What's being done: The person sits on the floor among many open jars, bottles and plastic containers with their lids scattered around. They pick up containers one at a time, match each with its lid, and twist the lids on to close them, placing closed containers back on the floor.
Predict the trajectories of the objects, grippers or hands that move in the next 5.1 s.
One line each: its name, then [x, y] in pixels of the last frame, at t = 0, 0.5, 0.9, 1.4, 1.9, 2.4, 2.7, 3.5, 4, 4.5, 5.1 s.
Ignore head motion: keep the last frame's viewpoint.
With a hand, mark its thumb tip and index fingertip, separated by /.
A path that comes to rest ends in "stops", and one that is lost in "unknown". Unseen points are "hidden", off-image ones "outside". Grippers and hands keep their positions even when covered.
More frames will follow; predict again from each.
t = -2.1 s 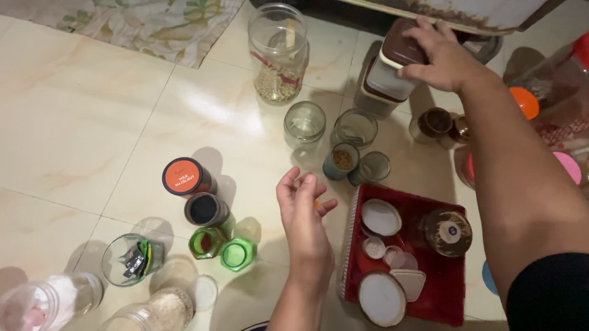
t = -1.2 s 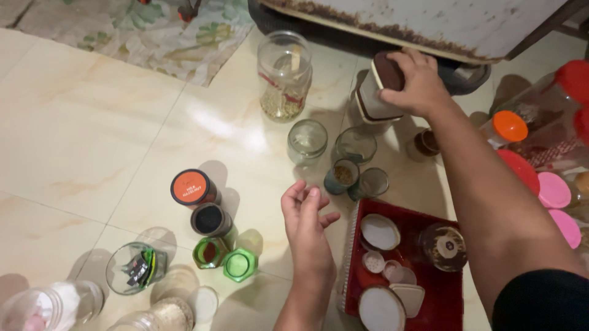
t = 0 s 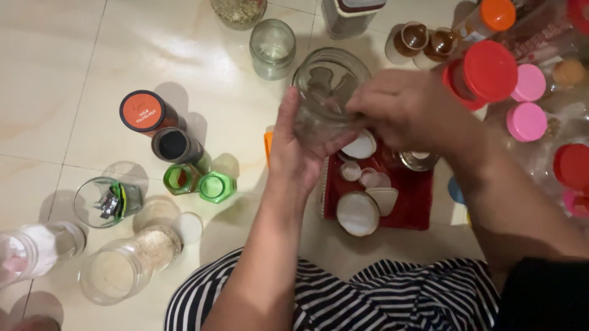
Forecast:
clear glass jar: [329, 92] [326, 106] [347, 112] [348, 134] [339, 128] [370, 123] outside [296, 5] [305, 18] stops
round metal lid with white underside: [360, 144] [367, 139] [387, 99] [375, 129] [366, 123] [402, 117] outside outside [305, 0] stops
clear glass jar: [272, 49] [272, 49] [272, 49] [272, 49] [272, 49] [272, 49] [272, 49] [272, 49] [268, 44] [285, 90] [301, 97]
left hand: [287, 92]/[321, 86] [280, 107]/[311, 77] [336, 113]/[314, 68] [326, 95]/[333, 85] [331, 106]/[328, 89] [366, 116]/[331, 88] [255, 91]/[249, 80] [210, 94]/[212, 84] [225, 89]/[227, 87] [234, 93]/[276, 76] [251, 97]/[297, 80]
right hand: [370, 112]/[363, 107] [375, 159]/[370, 146] [414, 81]/[418, 47] [353, 164]/[359, 92] [351, 142]/[365, 92] [394, 121]/[404, 80] [325, 18]/outside [280, 6]/outside [276, 75]/[261, 6] [389, 112]/[392, 98] [351, 176]/[362, 176]

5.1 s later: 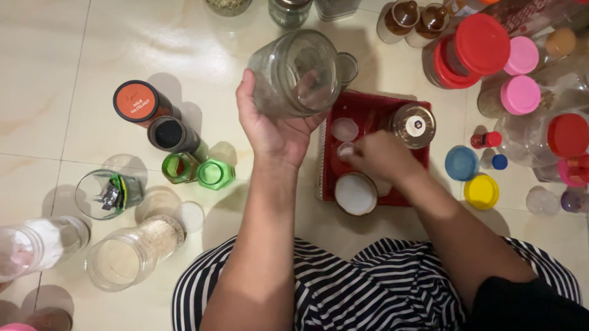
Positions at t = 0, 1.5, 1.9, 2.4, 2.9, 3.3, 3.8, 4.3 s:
clear glass jar: [294, 74] [314, 78] [331, 92] [329, 104] [315, 91] [341, 70] [483, 121] [479, 119]
round metal lid with white underside: [355, 193] [373, 139] [366, 90] [357, 96] [344, 81] [378, 61] [520, 122] [506, 122]
round red plastic lid: hidden [367, 141] [367, 141] [367, 141] [367, 141] [367, 141] [379, 114] [299, 185]
left hand: [243, 75]/[290, 58] [264, 71]/[301, 60] [310, 83]/[313, 64] [309, 72]/[334, 68] [300, 80]/[302, 56] [357, 109]/[302, 45] [370, 133]/[364, 115] [336, 141]/[347, 121]
right hand: [347, 157]/[358, 157] [398, 132]/[392, 121] [382, 76]/[380, 44] [342, 143]/[347, 64] [332, 101]/[339, 35] [369, 56]/[365, 19] [488, 139]/[541, 87] [485, 135]/[534, 94]

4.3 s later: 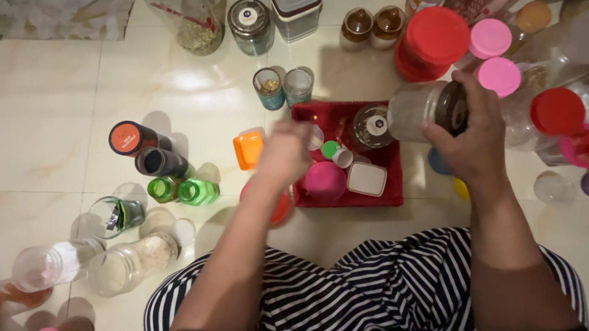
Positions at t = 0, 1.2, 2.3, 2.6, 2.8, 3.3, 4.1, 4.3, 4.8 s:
clear glass jar: [421, 111] [317, 123] [317, 123] [317, 123] [317, 123] [317, 123] [327, 117] stops
round metal lid with white underside: [452, 109] [316, 116] [316, 116] [316, 116] [316, 116] [316, 116] [329, 112] stops
glass jar with patterned metal lid: [374, 125] [374, 125] [374, 125] [374, 125] [374, 125] [374, 125] [376, 111] stops
round pink plastic lid: [325, 181] [325, 181] [325, 181] [328, 175] [323, 168] [294, 142] [336, 235] stops
white square lid: [366, 178] [366, 178] [354, 180] [351, 180] [354, 181] [440, 149] [438, 160] stops
green and white shaker cap: [330, 149] hidden [419, 166] [421, 133] stops
small translucent round lid: [314, 138] hidden [358, 167] hidden hidden hidden hidden hidden hidden
left hand: [299, 156]/[306, 136] [335, 159]/[337, 149] [371, 188]/[372, 185] [314, 173]/[322, 156] [302, 159]/[304, 157] [281, 141]/[279, 138] [316, 135]/[305, 129] [285, 86]/[281, 79] [262, 35]/outside
right hand: [423, 127]/[456, 79] [355, 157]/[354, 146] [424, 180]/[429, 158] [358, 185]/[346, 162] [356, 185]/[352, 158] [445, 143]/[455, 132] [376, 142]/[384, 125] stops

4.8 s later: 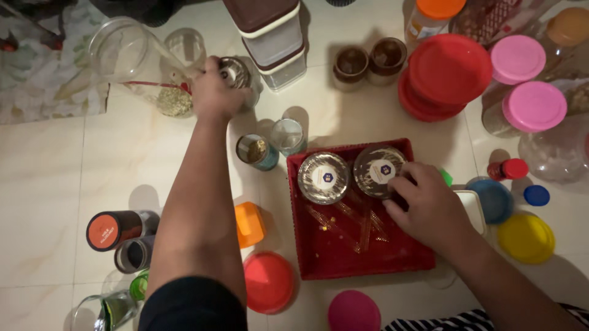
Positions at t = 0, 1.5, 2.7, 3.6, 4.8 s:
clear glass jar: [237, 85] [321, 253] stops
round metal lid with white underside: [230, 74] [320, 251] stops
round pink plastic lid: [354, 313] [354, 313] [355, 321] [328, 267] [223, 211]
left hand: [248, 95]/[217, 63] [277, 266]/[253, 243] [205, 220]/[204, 211] [307, 255]/[303, 237] [218, 216]/[215, 203]
right hand: [390, 205]/[393, 186] [372, 264]/[375, 255] [361, 302]/[360, 291] [374, 243]/[368, 231] [470, 183]/[487, 172]

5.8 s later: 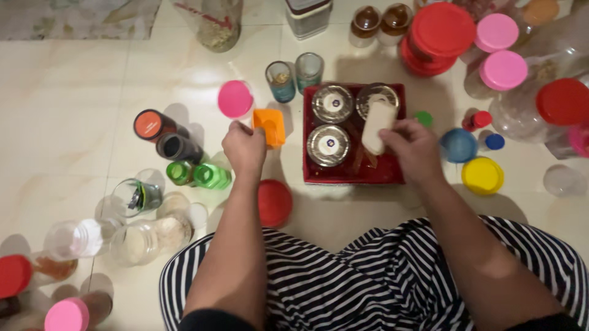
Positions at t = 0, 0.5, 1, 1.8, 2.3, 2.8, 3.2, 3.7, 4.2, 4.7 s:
white square lid: [378, 126] [366, 126] [349, 126] [343, 148] [353, 153] [354, 159] [336, 150] [343, 140] [344, 134] [265, 133]
small orange square container: [269, 127] [346, 143] [332, 142] [328, 134] [351, 137] [354, 141] [345, 139] [347, 126] [346, 134] [268, 135]
left hand: [257, 131]/[251, 134] [347, 142]/[341, 115] [344, 133]/[335, 117] [346, 144]/[338, 120] [361, 144]/[344, 133] [371, 150]/[349, 132] [352, 131]/[341, 139] [359, 133]/[337, 132] [334, 136]/[325, 114] [255, 134]/[240, 133]
right hand: [383, 132]/[385, 130] [362, 141]/[370, 122] [347, 147]/[351, 130] [359, 141]/[356, 128] [381, 134]/[366, 133] [375, 135]/[362, 140] [363, 139]/[348, 138] [370, 130]/[355, 126] [357, 132]/[357, 113] [450, 116]/[457, 98]

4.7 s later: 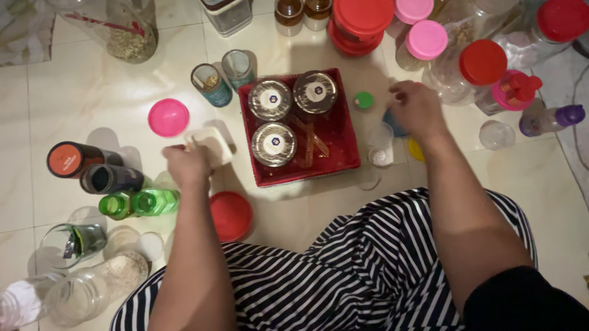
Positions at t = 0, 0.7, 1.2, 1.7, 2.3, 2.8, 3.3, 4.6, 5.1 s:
green and white shaker cap: [364, 100] [370, 104] [355, 98] [324, 125] [310, 130] [233, 214] [169, 307] hidden hidden
dark green spice bottle: [117, 205] [117, 205] [132, 206] [126, 202] [93, 196] [218, 207] [199, 269] [216, 214] [226, 217]
left hand: [200, 149]/[184, 150] [155, 165]/[152, 150] [149, 228]/[115, 202] [146, 217]/[109, 198] [114, 201]/[68, 198] [234, 232]/[209, 181] [186, 290]/[201, 201] [224, 233]/[207, 204] [231, 260]/[225, 223]
right hand: [391, 102]/[394, 83] [366, 114]/[371, 98] [361, 101]/[364, 79] [340, 124]/[326, 101] [326, 126]/[312, 102] [257, 215]/[230, 179] [239, 259]/[193, 266] [197, 196]/[209, 195] [208, 211]/[213, 196]

